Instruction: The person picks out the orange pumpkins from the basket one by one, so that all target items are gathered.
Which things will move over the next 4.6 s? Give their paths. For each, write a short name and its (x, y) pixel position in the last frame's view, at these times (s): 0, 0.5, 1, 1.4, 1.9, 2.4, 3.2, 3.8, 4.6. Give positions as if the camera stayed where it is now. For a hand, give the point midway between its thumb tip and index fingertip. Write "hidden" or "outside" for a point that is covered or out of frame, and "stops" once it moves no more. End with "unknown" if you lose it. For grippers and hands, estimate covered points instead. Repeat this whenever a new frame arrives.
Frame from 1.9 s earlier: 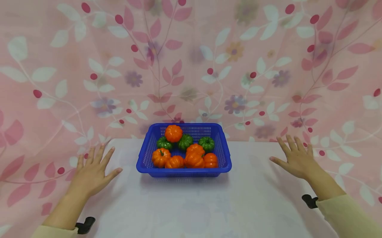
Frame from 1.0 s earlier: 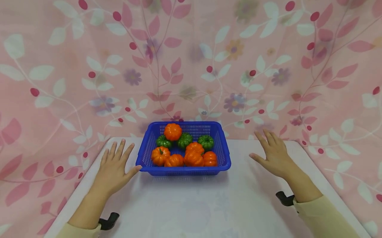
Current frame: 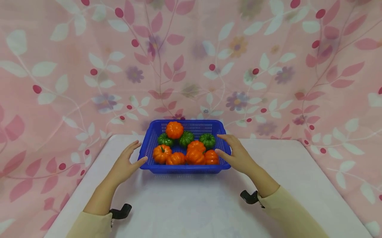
orange pumpkin: (195, 157) (195, 157) (195, 156) (195, 156) (195, 156) (205, 147) (242, 141) stops
right hand: (215, 144) (199, 149) (194, 151) (193, 154) (193, 152) (205, 144) (245, 138) (246, 140) (243, 142)

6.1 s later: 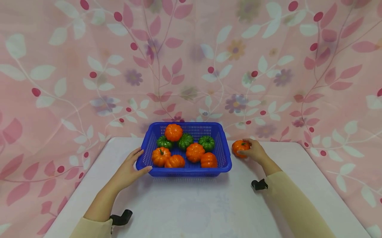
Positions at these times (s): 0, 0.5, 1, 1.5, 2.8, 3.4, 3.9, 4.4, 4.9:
orange pumpkin: (209, 161) (209, 161) (209, 161) (209, 161) (209, 161) (208, 160) (207, 160) (207, 159) (208, 151)
right hand: (240, 146) (240, 146) (243, 144) (243, 143) (208, 151) (202, 154) (202, 158) (203, 156) (206, 146)

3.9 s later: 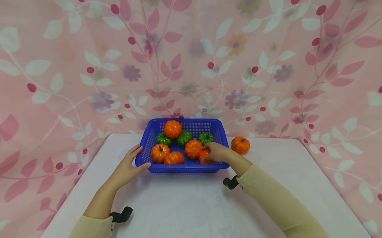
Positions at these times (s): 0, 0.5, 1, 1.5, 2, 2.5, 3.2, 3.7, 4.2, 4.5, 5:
orange pumpkin: (207, 157) (206, 156) (208, 148) (225, 139) (251, 139) (262, 139) (263, 144) (260, 146) stops
right hand: (201, 154) (202, 153) (205, 143) (225, 134) (251, 135) (265, 136) (266, 143) (265, 147) stops

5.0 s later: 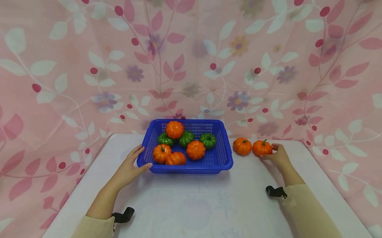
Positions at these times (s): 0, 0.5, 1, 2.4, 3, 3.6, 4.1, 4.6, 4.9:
orange pumpkin: (196, 150) (196, 150) (196, 150) (195, 150) (194, 151) (193, 153) (195, 148) (217, 141) (240, 145)
right hand: (268, 150) (270, 146) (257, 139) (196, 144) (195, 145) (194, 148) (196, 143) (220, 136) (243, 139)

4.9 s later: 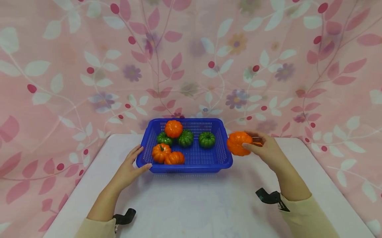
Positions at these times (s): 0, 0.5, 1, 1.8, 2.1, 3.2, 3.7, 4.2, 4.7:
orange pumpkin: (239, 143) (274, 147) (283, 151) (282, 151) (281, 152) (284, 150) (282, 151) (283, 151) (281, 149)
right hand: (243, 137) (278, 142) (288, 145) (287, 144) (289, 146) (286, 146) stops

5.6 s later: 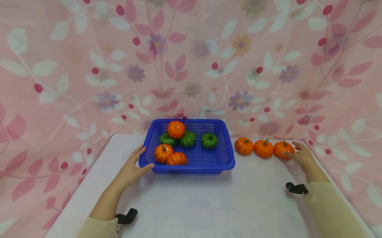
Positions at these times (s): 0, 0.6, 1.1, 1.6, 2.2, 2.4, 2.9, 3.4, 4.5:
right hand: (289, 147) (289, 141) (267, 131) (230, 124) (189, 125) (181, 125) (175, 123) (178, 125) (176, 128)

